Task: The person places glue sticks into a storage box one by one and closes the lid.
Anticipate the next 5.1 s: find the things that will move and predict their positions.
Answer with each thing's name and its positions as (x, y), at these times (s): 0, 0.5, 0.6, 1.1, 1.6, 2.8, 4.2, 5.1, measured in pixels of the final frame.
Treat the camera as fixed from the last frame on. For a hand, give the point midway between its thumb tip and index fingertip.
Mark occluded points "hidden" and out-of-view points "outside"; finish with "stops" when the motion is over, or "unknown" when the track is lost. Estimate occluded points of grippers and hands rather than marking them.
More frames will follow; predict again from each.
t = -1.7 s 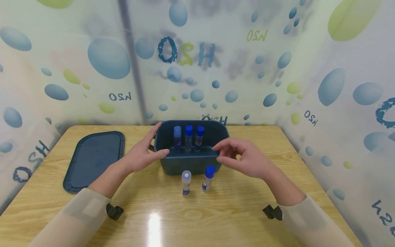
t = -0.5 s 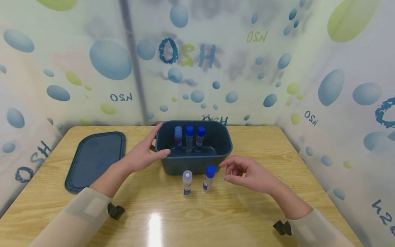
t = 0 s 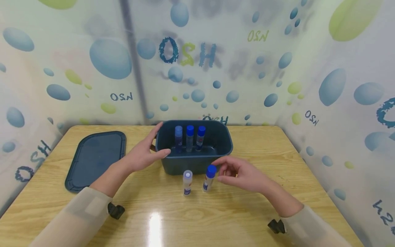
glue stick with blue cap: (209, 178) (209, 178) (209, 178) (209, 179) (214, 179) (223, 142) (198, 139) (181, 141)
right hand: (212, 173) (209, 175) (208, 175) (208, 176) (214, 175) (224, 136) (195, 129) (177, 134)

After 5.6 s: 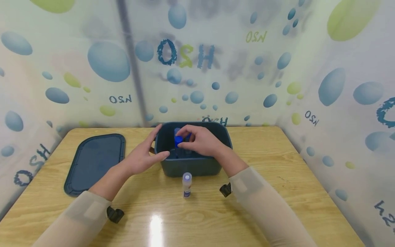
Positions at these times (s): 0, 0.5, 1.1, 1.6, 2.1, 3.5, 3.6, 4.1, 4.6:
right hand: (175, 141) (174, 143) (174, 141) (174, 140) (177, 135) (198, 179) (196, 180) (186, 179) (182, 180)

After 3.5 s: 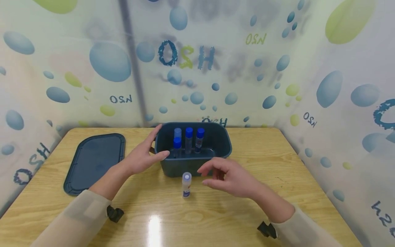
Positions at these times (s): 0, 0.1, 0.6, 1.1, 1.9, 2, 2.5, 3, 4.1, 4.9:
glue stick with clear cap: (186, 185) (186, 185) (186, 185) (186, 185) (192, 186) (194, 186) (202, 181) (205, 169) (199, 137) (191, 143)
right hand: (198, 179) (196, 179) (186, 179) (182, 180) (188, 181) (190, 181) (200, 175) (204, 161) (197, 128) (187, 134)

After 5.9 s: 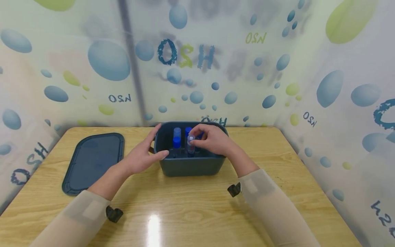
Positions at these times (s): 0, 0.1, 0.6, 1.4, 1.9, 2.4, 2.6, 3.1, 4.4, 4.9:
left hand: (161, 137) (161, 137) (161, 137) (161, 137) (161, 137) (160, 138) (160, 138) (160, 138) (161, 138) (150, 134)
right hand: (187, 140) (187, 141) (186, 142) (185, 142) (185, 143) (186, 142) (186, 142) (186, 140) (217, 138) (223, 141)

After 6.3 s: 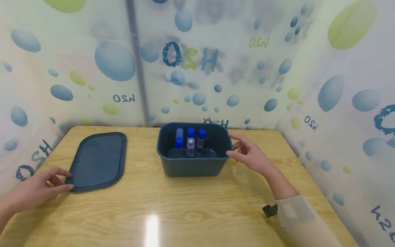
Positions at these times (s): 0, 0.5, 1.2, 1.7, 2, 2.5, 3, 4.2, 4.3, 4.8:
left hand: (69, 182) (68, 175) (67, 177) (68, 178) (70, 176) (76, 175) (76, 170) (79, 170) (79, 170) (77, 167)

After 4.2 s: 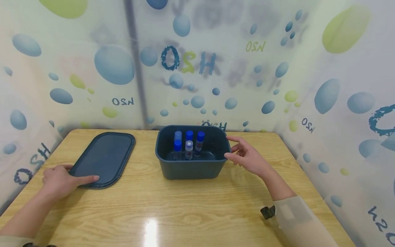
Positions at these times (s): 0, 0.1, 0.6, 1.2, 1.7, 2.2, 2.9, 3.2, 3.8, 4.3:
dark blue box lid: (103, 161) (103, 160) (102, 160) (101, 159) (100, 157) (100, 146) (112, 126) (122, 119) (146, 109) (166, 108)
left hand: (78, 173) (77, 173) (75, 169) (73, 167) (69, 168) (69, 160) (74, 146) (85, 138) (112, 125) (134, 121)
right hand: (223, 145) (223, 145) (223, 146) (223, 146) (223, 146) (223, 146) (223, 146) (223, 146) (223, 146) (224, 134)

